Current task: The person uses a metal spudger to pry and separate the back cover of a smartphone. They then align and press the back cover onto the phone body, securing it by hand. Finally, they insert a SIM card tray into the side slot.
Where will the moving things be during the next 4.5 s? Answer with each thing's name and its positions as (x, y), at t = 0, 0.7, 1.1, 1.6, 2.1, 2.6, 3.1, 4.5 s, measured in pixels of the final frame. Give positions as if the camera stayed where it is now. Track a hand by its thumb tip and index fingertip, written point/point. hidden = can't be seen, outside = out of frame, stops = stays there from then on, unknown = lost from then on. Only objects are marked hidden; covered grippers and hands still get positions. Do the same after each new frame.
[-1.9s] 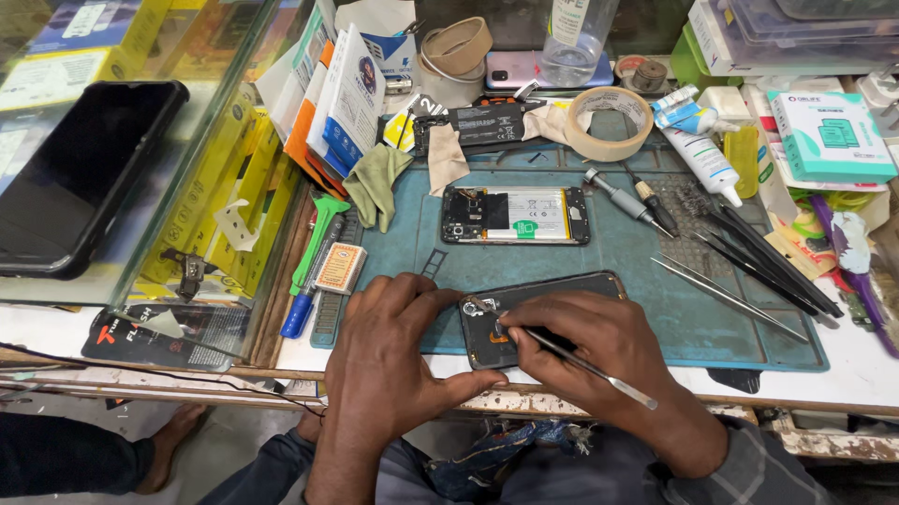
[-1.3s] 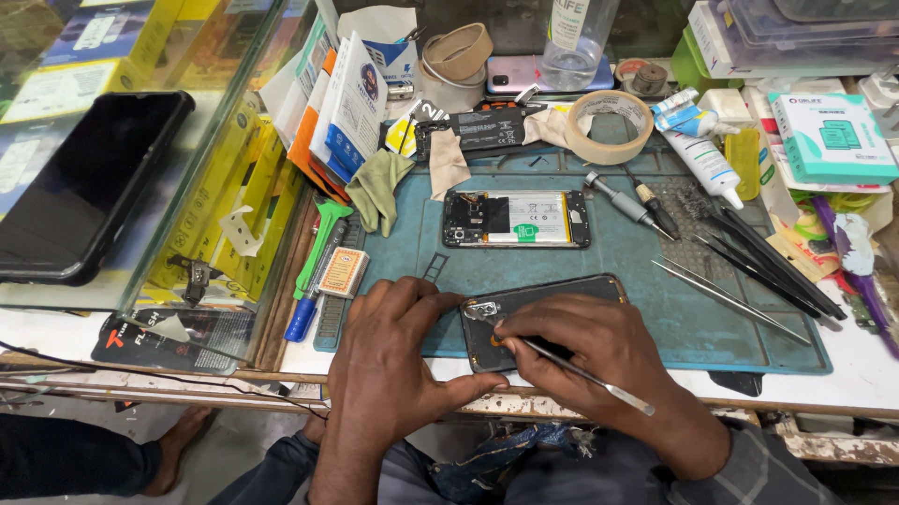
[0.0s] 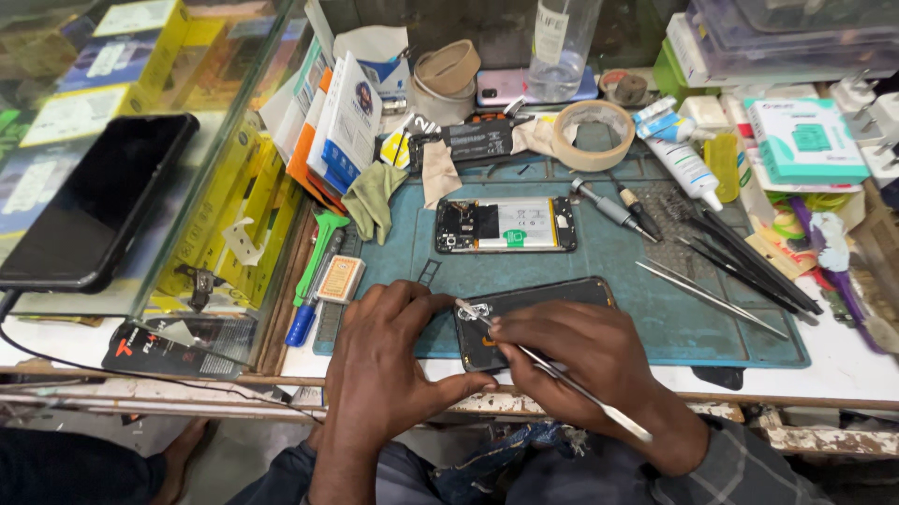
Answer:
metal spudger: (553, 370) (715, 335) (731, 323) (734, 328) (725, 333) (714, 337) (734, 333) (732, 346)
left hand: (494, 386)/(449, 300) (498, 384)/(469, 285) (493, 378)/(464, 295) (496, 395)/(462, 299) (499, 386)/(464, 294) (501, 386)/(465, 293) (498, 388)/(462, 299) (495, 392)/(456, 307)
right hand: (509, 347)/(505, 333) (653, 313)/(651, 294) (671, 299)/(660, 285) (653, 304)/(650, 291) (640, 313)/(644, 307) (643, 312)/(644, 301) (658, 307)/(655, 300) (655, 319)/(655, 316)

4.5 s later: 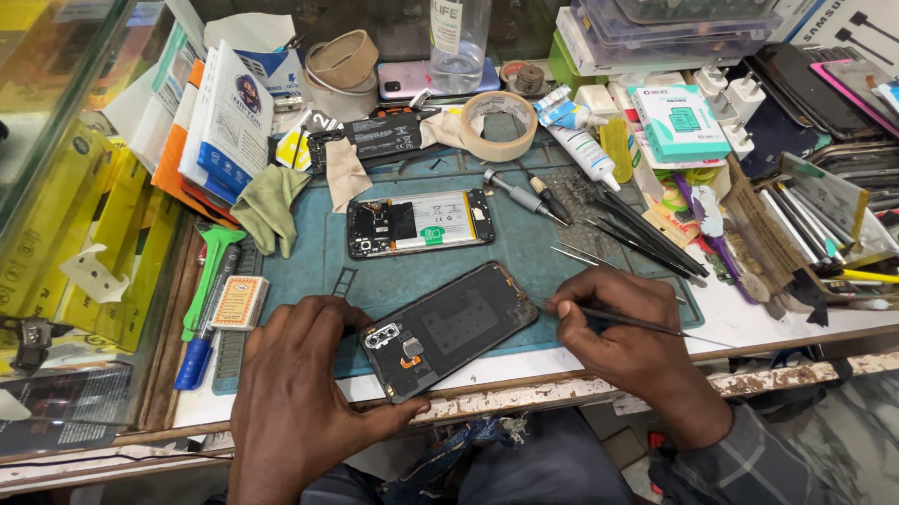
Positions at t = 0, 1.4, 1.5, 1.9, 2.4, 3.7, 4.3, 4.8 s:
metal spudger: (629, 321) (626, 337) (624, 330) (625, 334) (626, 342) (613, 335) (608, 336) (605, 335)
right hand: (561, 306)/(562, 302) (554, 314)/(559, 311) (555, 310)/(559, 307) (558, 312)/(560, 312) (557, 317)/(559, 315) (555, 311)/(554, 312) (539, 306)/(539, 303) (540, 308)/(540, 302)

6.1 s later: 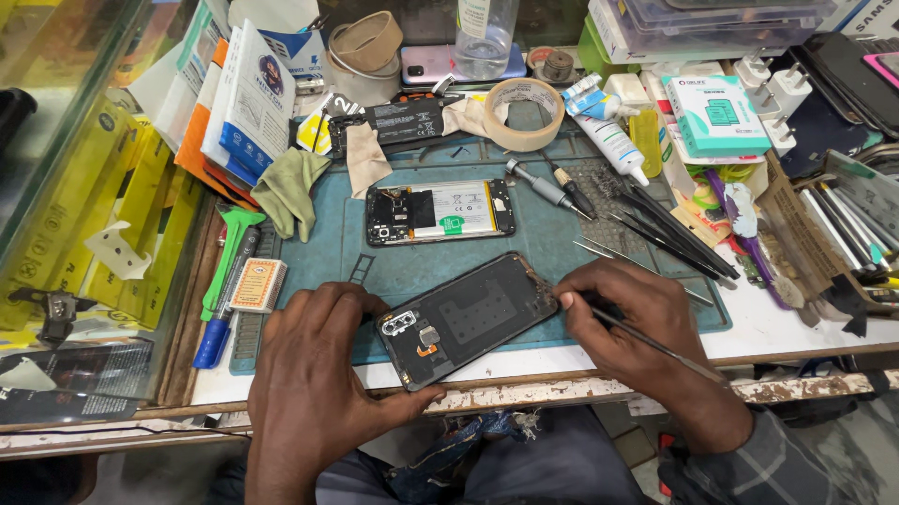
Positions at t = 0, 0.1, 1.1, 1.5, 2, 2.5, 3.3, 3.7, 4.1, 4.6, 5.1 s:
metal spudger: (634, 332) (634, 335) (639, 338) (637, 338) (630, 337) (627, 335) (649, 349) (653, 352) (645, 351) (643, 347) (637, 316)
right hand: (566, 301)/(564, 295) (566, 300)/(566, 297) (567, 302)/(567, 296) (565, 303)/(562, 298) (561, 303)/(561, 295) (562, 302)/(559, 295) (577, 311)/(576, 310) (577, 311)/(577, 310) (573, 311)/(575, 308) (575, 306)/(574, 305) (572, 293)/(570, 274)

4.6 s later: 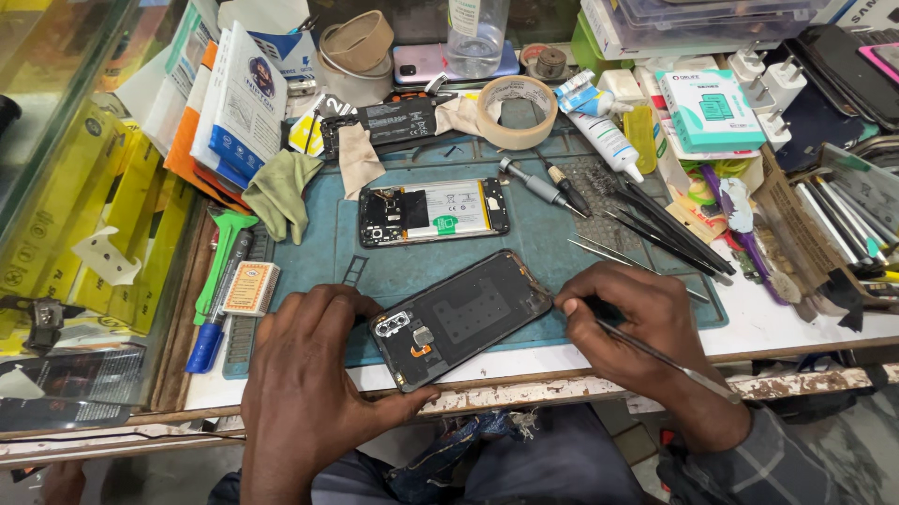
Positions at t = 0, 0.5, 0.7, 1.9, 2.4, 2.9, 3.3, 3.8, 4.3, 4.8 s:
black phone back cover: (461, 320) (453, 320) (426, 324) (428, 310) (426, 316) (427, 318) (424, 321) stops
metal spudger: (639, 345) (633, 314) (620, 319) (609, 348) (604, 355) (603, 355) (615, 359) (605, 361) (600, 358) (597, 359)
left hand: (431, 393)/(369, 318) (422, 383)/(360, 304) (400, 385)/(336, 293) (475, 350)/(394, 250) (475, 349)/(389, 245) (474, 351)/(388, 251) stops
right hand: (571, 305)/(569, 303) (568, 292)/(566, 272) (564, 304)/(555, 284) (553, 341)/(535, 329) (552, 345)/(533, 331) (556, 343)/(535, 330) (553, 349)/(544, 339) (550, 347)/(534, 335) stops

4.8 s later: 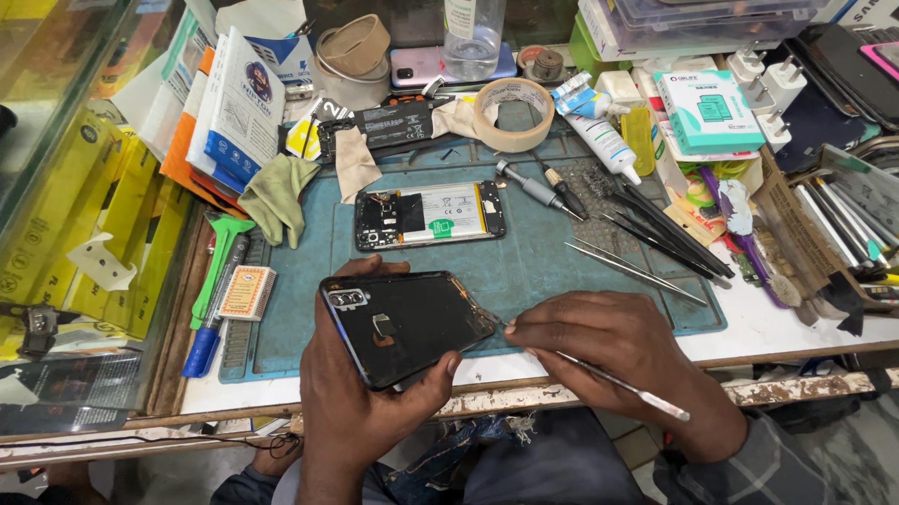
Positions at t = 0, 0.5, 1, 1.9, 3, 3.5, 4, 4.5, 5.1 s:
metal spudger: (584, 365) (563, 344) (548, 354) (553, 352) (547, 341) (553, 340) (544, 345) (578, 335) (577, 347)
right hand: (537, 355)/(516, 337) (533, 337)/(502, 307) (517, 341)/(487, 314) (516, 335)/(491, 313) (513, 331)/(489, 303) (518, 332)/(493, 301) (511, 332)/(487, 305) (533, 322)/(518, 298) (531, 339)/(523, 326)

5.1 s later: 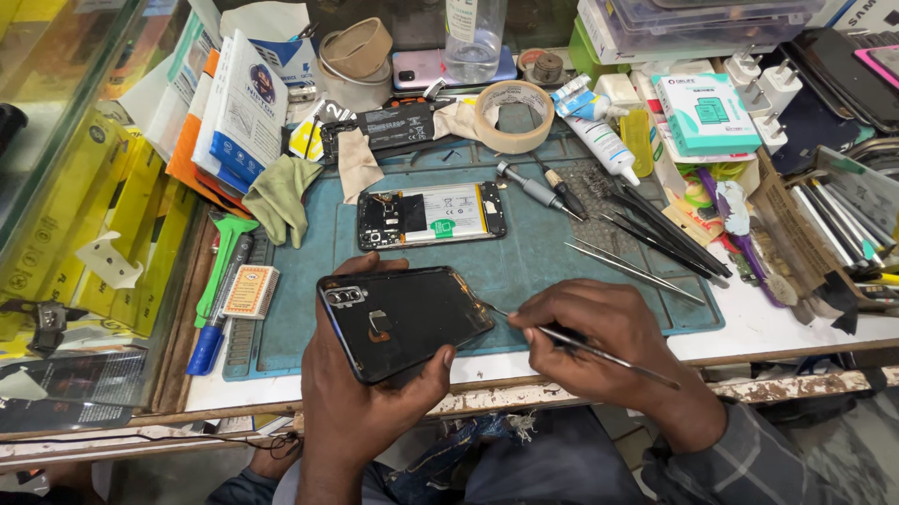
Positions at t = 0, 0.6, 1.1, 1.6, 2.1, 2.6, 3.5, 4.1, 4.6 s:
black phone back cover: (405, 321) (402, 322) (400, 321) (405, 321) (413, 316) (404, 331) (439, 329) stops
metal spudger: (577, 344) (585, 349) (586, 350) (575, 337) (567, 335) (548, 355) (562, 384) (533, 390) (550, 375)
left hand: (450, 350)/(373, 260) (446, 350)/(367, 257) (446, 350)/(367, 256) (450, 352)/(370, 259) (448, 352)/(362, 265) (411, 357)/(312, 239) (466, 375)/(334, 245) (493, 462)/(340, 236) (498, 447)/(362, 239)
right hand: (531, 336)/(523, 323) (533, 342)/(530, 327) (535, 343)/(531, 331) (531, 325)/(522, 306) (527, 328)/(515, 306) (503, 376)/(496, 342) (510, 407)/(512, 366) (495, 437)/(483, 377) (497, 398)/(472, 341)

